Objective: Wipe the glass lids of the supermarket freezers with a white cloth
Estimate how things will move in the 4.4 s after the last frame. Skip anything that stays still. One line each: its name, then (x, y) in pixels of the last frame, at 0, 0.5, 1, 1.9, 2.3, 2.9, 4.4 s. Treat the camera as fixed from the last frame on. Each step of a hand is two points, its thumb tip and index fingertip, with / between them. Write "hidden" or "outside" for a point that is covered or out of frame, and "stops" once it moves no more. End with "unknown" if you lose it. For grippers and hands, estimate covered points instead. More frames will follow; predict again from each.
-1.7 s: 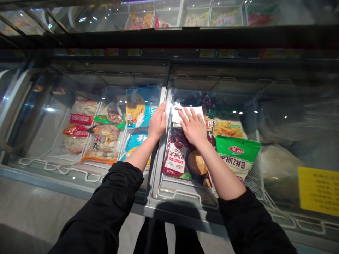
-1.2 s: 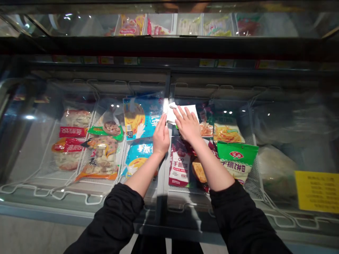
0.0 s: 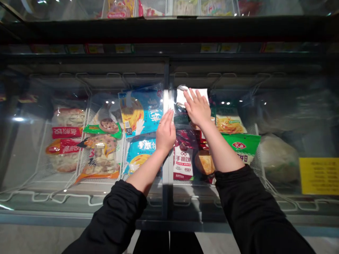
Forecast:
white cloth: (192, 97) (191, 110) (192, 126) (188, 154) (193, 156) (193, 166) (206, 158)
left hand: (172, 123)/(175, 111) (173, 121)/(176, 111) (175, 120)/(177, 110) (166, 157)/(171, 141) stops
right hand: (185, 104)/(184, 93) (184, 117)/(182, 104) (185, 135)/(183, 121) (181, 162)/(177, 148) (184, 163)/(181, 148) (186, 172)/(183, 156) (198, 164)/(196, 149)

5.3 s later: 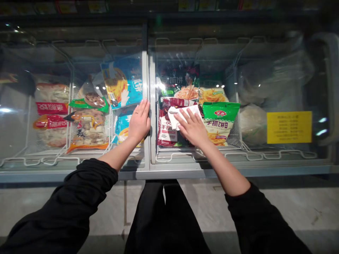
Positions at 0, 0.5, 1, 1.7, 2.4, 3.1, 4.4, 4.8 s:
white cloth: (185, 116) (166, 135) (165, 141) (176, 138) (191, 152) (201, 148) (178, 158) (195, 155)
left hand: (147, 117)/(151, 101) (148, 116)/(151, 101) (150, 115)/(152, 100) (150, 115)/(152, 101) (154, 115)/(151, 100) (154, 115)/(151, 100) (148, 154)/(150, 139) (147, 154)/(149, 139)
right hand: (179, 125)/(174, 114) (160, 144)/(154, 133) (158, 151)/(151, 140) (169, 146)/(163, 135) (180, 162)/(179, 147) (188, 155)/(193, 140) (167, 166)/(167, 152) (187, 160)/(189, 147)

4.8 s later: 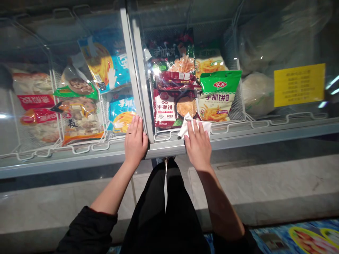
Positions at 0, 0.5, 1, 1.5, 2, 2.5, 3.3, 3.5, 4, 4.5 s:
white cloth: (195, 128) (169, 138) (165, 151) (157, 152) (160, 151) (183, 144) (235, 135) (253, 134) (270, 133) (255, 134)
left hand: (143, 133)/(143, 117) (141, 134)/(143, 117) (141, 135)/(143, 117) (141, 135)/(143, 117) (141, 135)/(143, 117) (142, 135)/(143, 117) (207, 136)/(217, 117) (209, 132)/(217, 113) (207, 132)/(215, 113) (205, 132)/(213, 113)
right hand: (186, 135)/(188, 122) (164, 145)/(159, 131) (161, 161)/(155, 149) (150, 164)/(145, 151) (153, 162)/(148, 150) (176, 151)/(176, 136) (227, 144)/(226, 130) (245, 140)/(245, 127) (260, 140)/(263, 126) (248, 142)/(247, 129)

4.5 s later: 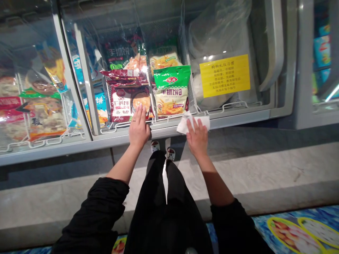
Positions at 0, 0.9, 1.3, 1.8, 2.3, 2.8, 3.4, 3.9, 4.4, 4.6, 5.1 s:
white cloth: (193, 124) (207, 120) (214, 118) (252, 113) (247, 115) (256, 114) (221, 120) (214, 114) (192, 110) (174, 108) (153, 101)
left hand: (145, 124)/(146, 106) (149, 124)/(150, 107) (165, 123)/(170, 103) (210, 116)/(216, 99) (212, 116)/(216, 102) (211, 117)/(216, 102) (211, 117)/(216, 101) (171, 118)/(171, 103) (155, 120)/(153, 105) (152, 120)/(151, 104) (116, 118)/(114, 104)
right hand: (188, 132)/(187, 120) (198, 126)/(201, 115) (207, 125)/(207, 115) (243, 119)/(246, 108) (239, 123)/(237, 112) (248, 121)/(249, 109) (214, 130)/(210, 120) (204, 119)/(204, 106) (181, 116)/(182, 102) (166, 118)/(164, 104) (146, 110)/(143, 96)

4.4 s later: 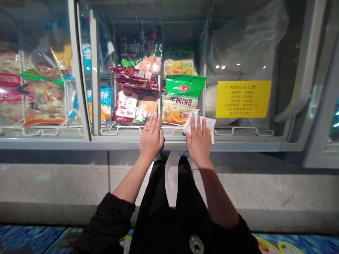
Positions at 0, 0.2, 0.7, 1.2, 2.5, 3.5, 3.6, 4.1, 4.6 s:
white cloth: (200, 128) (182, 122) (161, 110) (150, 98) (105, 117) (116, 143) (115, 143) (124, 142) (100, 143)
left hand: (160, 131)/(161, 116) (156, 131)/(159, 115) (118, 122)/(118, 107) (116, 123)/(118, 108) (75, 122)/(75, 105) (69, 131)/(70, 117) (71, 131)/(72, 116) (70, 132)/(70, 116) (65, 132)/(66, 116)
right hand: (188, 132)/(191, 117) (171, 130)/(172, 115) (152, 118)/(151, 103) (140, 107)/(139, 91) (98, 126)/(96, 114) (115, 156)/(114, 142) (111, 152)/(112, 138) (115, 148)/(119, 135) (94, 152)/(92, 140)

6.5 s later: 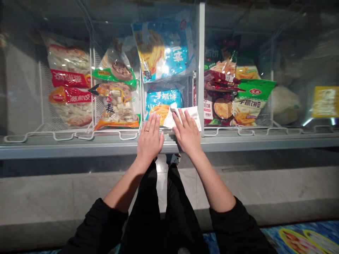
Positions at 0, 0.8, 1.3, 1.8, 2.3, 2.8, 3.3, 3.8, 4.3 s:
white cloth: (182, 119) (184, 121) (186, 116) (186, 109) (184, 105) (186, 99) (188, 90) (188, 80) (190, 69)
left hand: (162, 133)/(160, 115) (155, 116)/(153, 97) (157, 97)/(156, 79) (156, 96)/(155, 79) (156, 97)/(156, 80) (156, 97)/(155, 81) (155, 97)/(155, 81) (155, 98)/(155, 81) (152, 97)/(155, 77)
right hand: (174, 128)/(172, 114) (176, 130)/(174, 114) (176, 123)/(175, 107) (177, 116)/(177, 101) (176, 112)/(175, 97) (178, 107)/(176, 93) (179, 98)/(178, 83) (179, 88)/(179, 73) (181, 76)/(180, 63)

